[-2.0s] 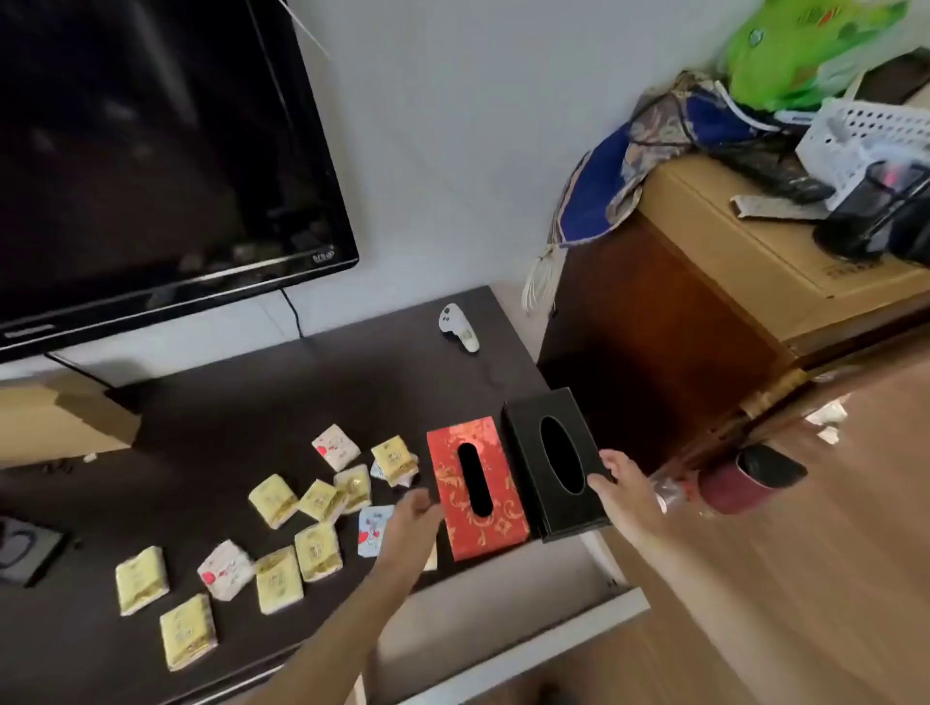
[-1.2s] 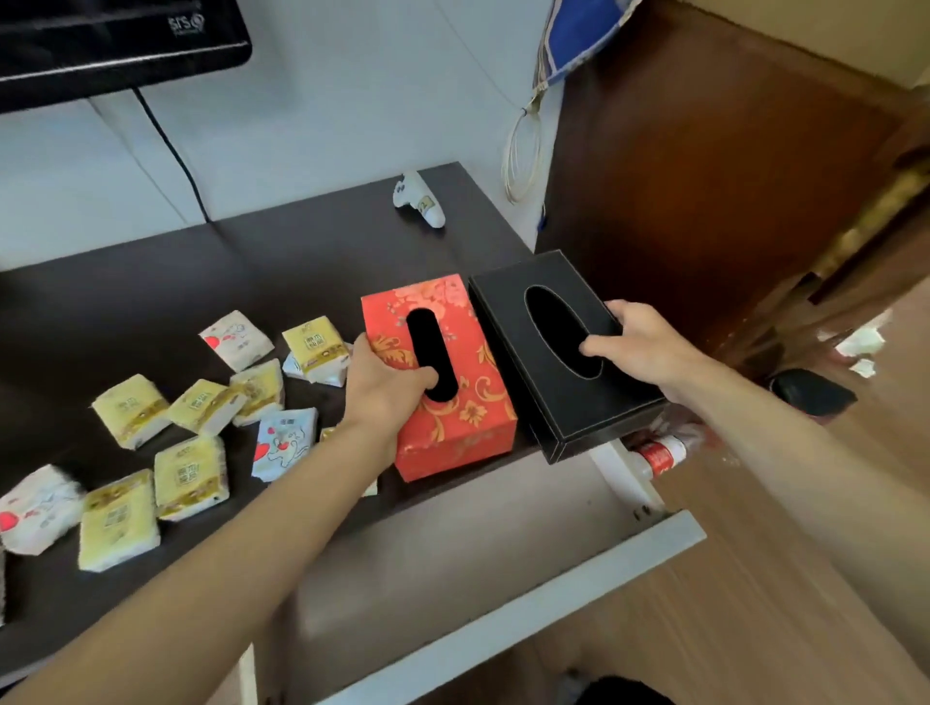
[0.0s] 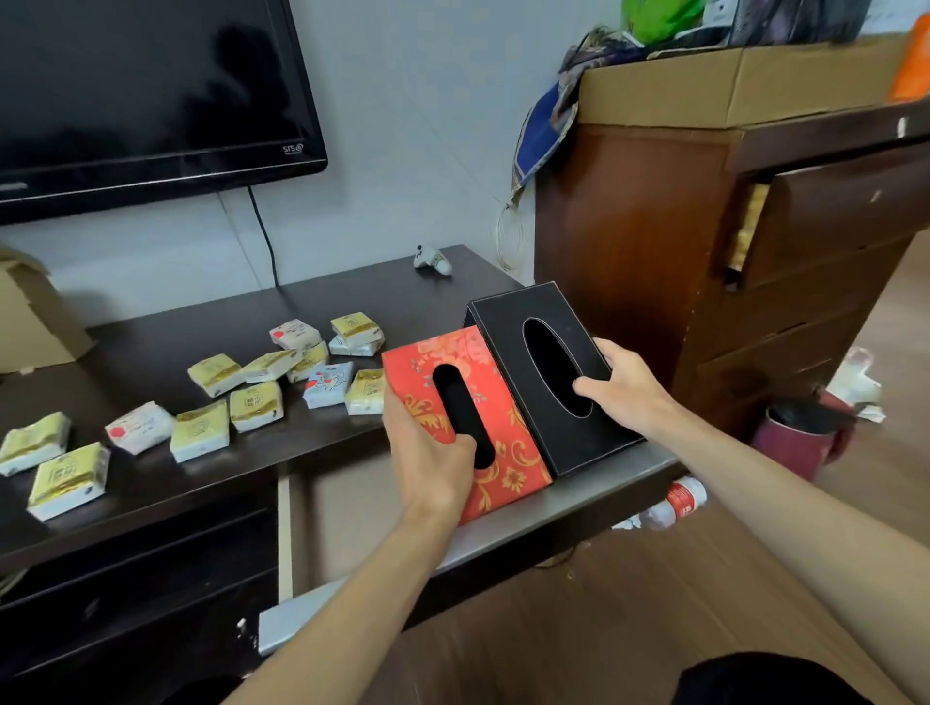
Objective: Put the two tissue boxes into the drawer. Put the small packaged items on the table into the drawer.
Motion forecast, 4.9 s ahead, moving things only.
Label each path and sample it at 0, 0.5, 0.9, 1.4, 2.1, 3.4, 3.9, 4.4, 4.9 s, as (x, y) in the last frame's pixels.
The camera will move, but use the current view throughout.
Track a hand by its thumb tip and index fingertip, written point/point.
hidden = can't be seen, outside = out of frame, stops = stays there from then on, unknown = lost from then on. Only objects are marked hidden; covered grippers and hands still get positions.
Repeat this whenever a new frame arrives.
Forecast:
red floral tissue box: (465, 422) (511, 505) (520, 537) (517, 543) (538, 552) (556, 569) stops
black tissue box: (555, 375) (605, 441) (616, 473) (610, 493) (628, 492) (563, 505) stops
blue cartoon tissue pack: (328, 384) (328, 384) (328, 384) (328, 384) (328, 384) (328, 384) (328, 384) (324, 415) (367, 535)
yellow tissue pack: (366, 391) (366, 391) (366, 391) (366, 391) (366, 391) (366, 391) (366, 391) (381, 424) (400, 517)
left hand: (469, 444)/(411, 380) (511, 528)/(461, 456) (520, 554)/(473, 501) (502, 526)/(464, 502) (488, 503)/(476, 485) (316, 403)/(325, 418) (334, 404)/(339, 335) (332, 437)/(324, 392) (376, 555)/(367, 498)
right hand: (580, 391)/(569, 356) (629, 449)/(618, 413) (637, 479)/(623, 449) (627, 500)/(623, 454) (597, 437)/(543, 409) (419, 364)/(399, 369) (367, 416)/(375, 360) (385, 449)/(392, 408) (408, 539)/(404, 496)

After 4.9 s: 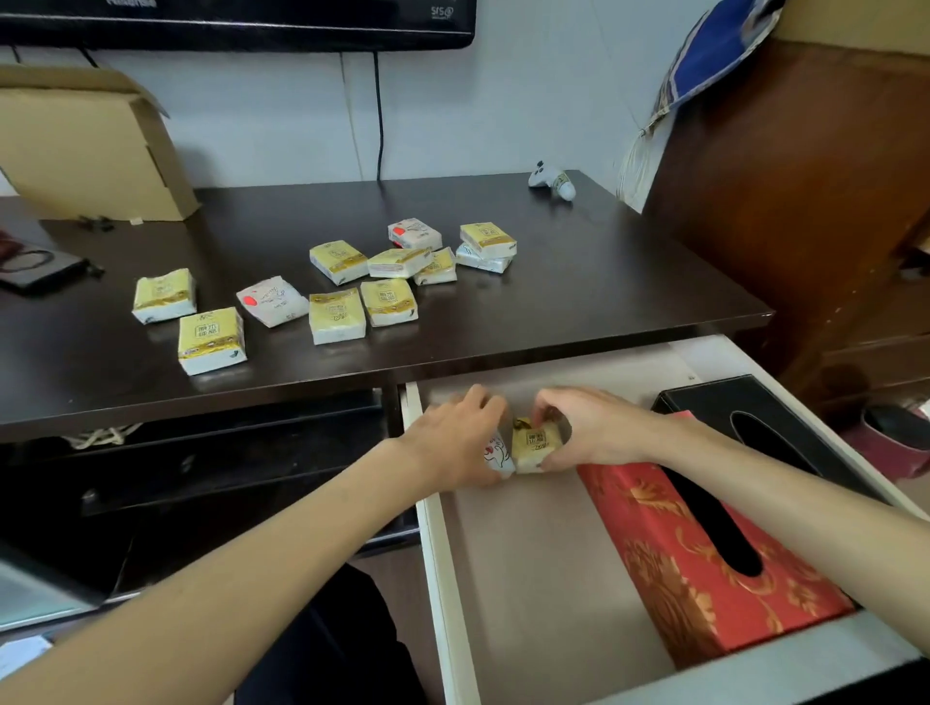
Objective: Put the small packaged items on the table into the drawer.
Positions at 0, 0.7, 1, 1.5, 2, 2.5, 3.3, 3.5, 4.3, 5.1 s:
yellow tissue pack: (337, 315) (337, 315) (337, 315) (337, 315) (349, 315) (362, 326) (519, 532) (521, 534) (517, 527) (505, 517)
yellow tissue pack: (388, 301) (388, 301) (388, 301) (388, 301) (386, 301) (434, 318) (575, 492) (573, 498) (559, 512) (556, 504)
left hand: (509, 476)/(499, 419) (493, 490)/(485, 437) (502, 486)/(483, 429) (353, 312)/(349, 294) (358, 339)/(337, 308) (363, 351)/(352, 316) (530, 569)/(510, 500) (528, 565)/(512, 495) (526, 558)/(514, 478) (255, 331)/(236, 327)
right hand: (540, 468)/(535, 425) (544, 474)/(531, 447) (532, 470)/(521, 424) (430, 295)/(419, 294) (386, 325)/(375, 283) (438, 345)/(421, 298) (581, 527)/(560, 480) (583, 530)/(561, 483) (558, 543)/(547, 488) (382, 325)/(373, 325)

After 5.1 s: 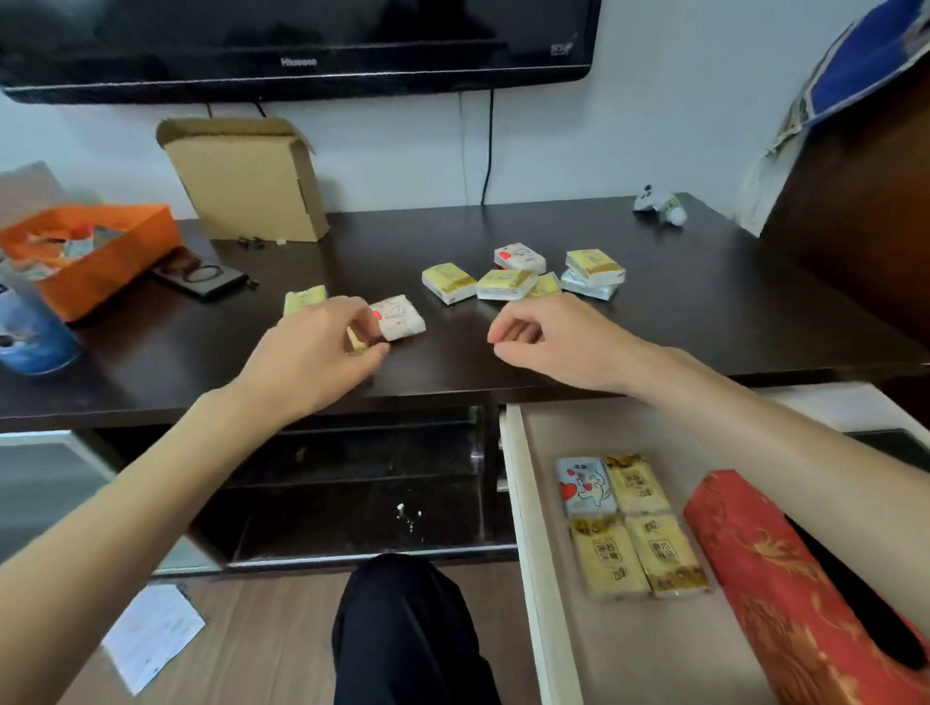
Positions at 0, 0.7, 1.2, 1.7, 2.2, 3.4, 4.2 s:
yellow tissue pack: (355, 340) (352, 352) (451, 404) (647, 610) (662, 659) (641, 639) (641, 639)
pink cartoon tissue pack: (397, 317) (405, 331) (523, 384) (709, 588) (713, 650) (707, 636) (707, 636)
left hand: (388, 347)/(374, 342) (357, 370)/(348, 333) (472, 435)/(457, 367) (681, 655)/(641, 569) (686, 702)/(666, 604) (527, 453)/(517, 432) (323, 332)/(314, 296)
right hand: (498, 349)/(490, 348) (400, 346)/(396, 321) (523, 418)/(515, 362) (734, 642)/(710, 572) (731, 682)/(728, 624) (597, 453)/(601, 447) (459, 289)/(447, 283)

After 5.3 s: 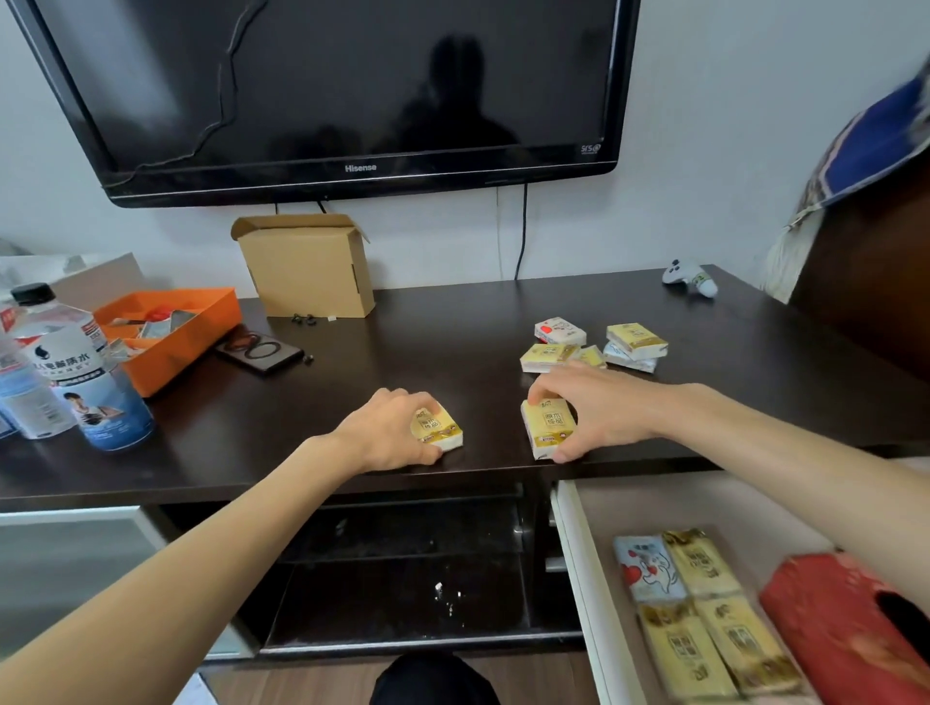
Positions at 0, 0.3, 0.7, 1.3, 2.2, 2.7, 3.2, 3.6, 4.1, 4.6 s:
yellow tissue pack: (436, 426) (495, 432) (656, 519) (665, 558) (658, 548) stops
yellow tissue pack: (548, 426) (621, 449) (734, 511) (726, 540) (707, 545) stops
yellow tissue pack: (548, 356) (548, 356) (548, 356) (548, 356) (548, 356) (560, 356) (624, 387) (716, 635) (705, 653) (703, 640)
yellow tissue pack: (636, 339) (636, 339) (636, 339) (636, 339) (636, 339) (628, 340) (685, 366) (793, 613) (750, 631) (753, 634)
left hand: (440, 451)/(437, 407) (503, 464)/(494, 411) (658, 563)/(653, 488) (671, 596)/(657, 533) (624, 408)/(614, 403) (578, 352)/(534, 336) (661, 397)/(614, 365) (767, 694)/(730, 589) (753, 693)/(717, 608) (774, 676)/(728, 596)
right hand: (550, 456)/(531, 400) (621, 488)/(603, 424) (733, 553)/(716, 487) (729, 580)/(719, 528) (699, 424)/(702, 428) (661, 361)/(620, 320) (695, 401)/(678, 349) (840, 670)/(811, 603) (791, 685)/(768, 622) (775, 632)/(750, 587)

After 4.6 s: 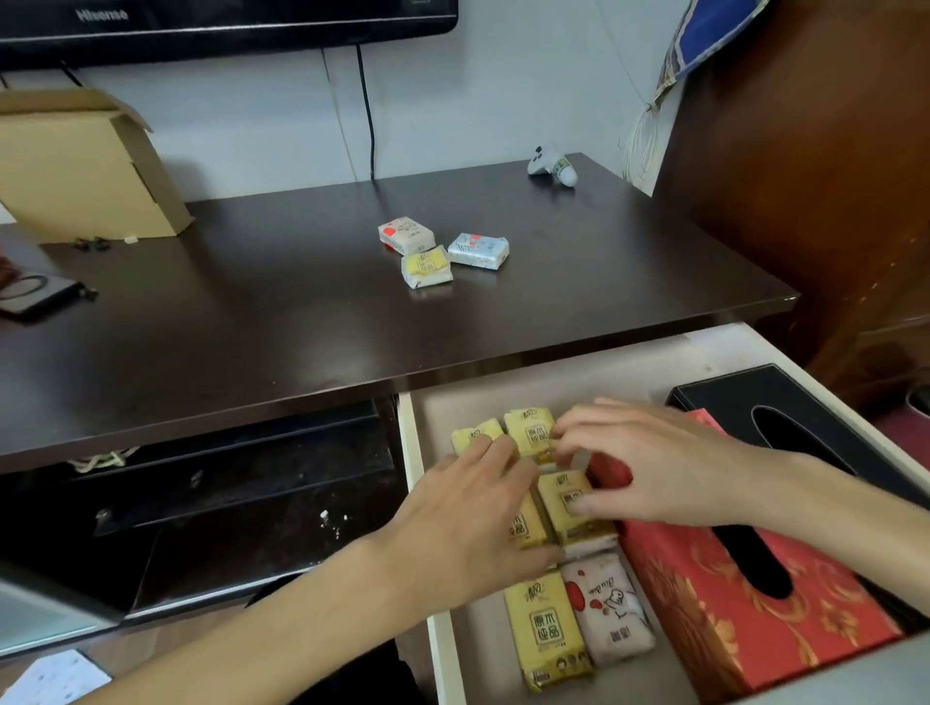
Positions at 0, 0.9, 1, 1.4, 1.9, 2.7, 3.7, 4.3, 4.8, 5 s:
pink cartoon tissue pack: (405, 235) (417, 233) (417, 235) (415, 222) (465, 303) (563, 635) (550, 626) stops
blue cartoon tissue pack: (478, 250) (487, 254) (490, 258) (491, 270) (552, 323) (620, 598) (613, 595) stops
crumpled yellow tissue pack: (426, 266) (426, 266) (426, 266) (426, 266) (426, 266) (426, 266) (426, 266) (428, 269) (518, 364) (552, 516)
left hand: (564, 548)/(537, 482) (419, 247)/(407, 231) (421, 247)/(405, 230) (425, 234)/(396, 194) (483, 340)/(466, 268) (567, 671)/(548, 584) (534, 532)/(508, 505) (403, 294)/(397, 279) (451, 356)/(457, 347) (478, 500)/(481, 504)
right hand: (566, 509)/(557, 470) (476, 260)/(486, 231) (471, 261)/(480, 227) (486, 288)/(474, 242) (541, 358)/(532, 295) (622, 653)/(580, 566) (587, 468)/(575, 466) (432, 263)/(447, 236) (544, 350)/(520, 336) (571, 489)/(551, 481)

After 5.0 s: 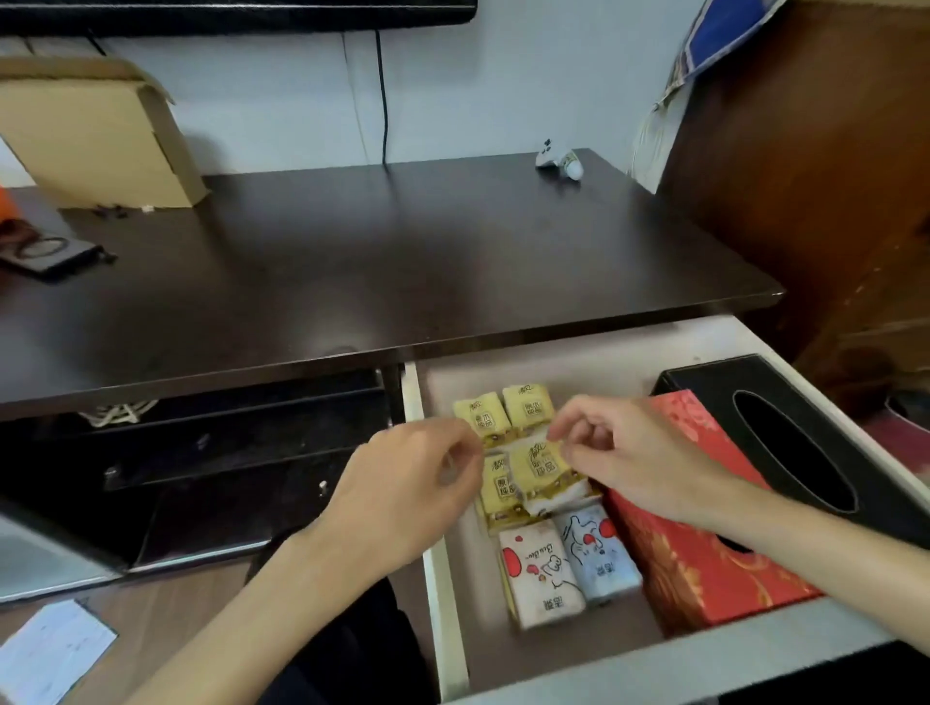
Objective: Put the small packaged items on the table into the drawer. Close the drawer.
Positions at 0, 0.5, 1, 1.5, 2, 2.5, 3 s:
drawer with silver-edged front: (661, 509) (661, 509) (657, 500) (650, 479) (615, 424) (591, 405) (558, 383)
crumpled yellow tissue pack: (545, 472) (604, 561) (611, 566) (611, 566) (611, 566) (611, 566) hidden
left hand: (478, 456)/(480, 460) outside/(542, 680) outside/(534, 684) (558, 690)/(518, 637) (515, 536)/(487, 496) (463, 456)/(394, 440) (443, 433)/(405, 399)
right hand: (563, 453)/(545, 444) (619, 531)/(605, 531) (687, 674)/(658, 586) (678, 629)/(681, 551) (663, 489)/(674, 437) (731, 411)/(835, 386) (682, 358)/(739, 340)

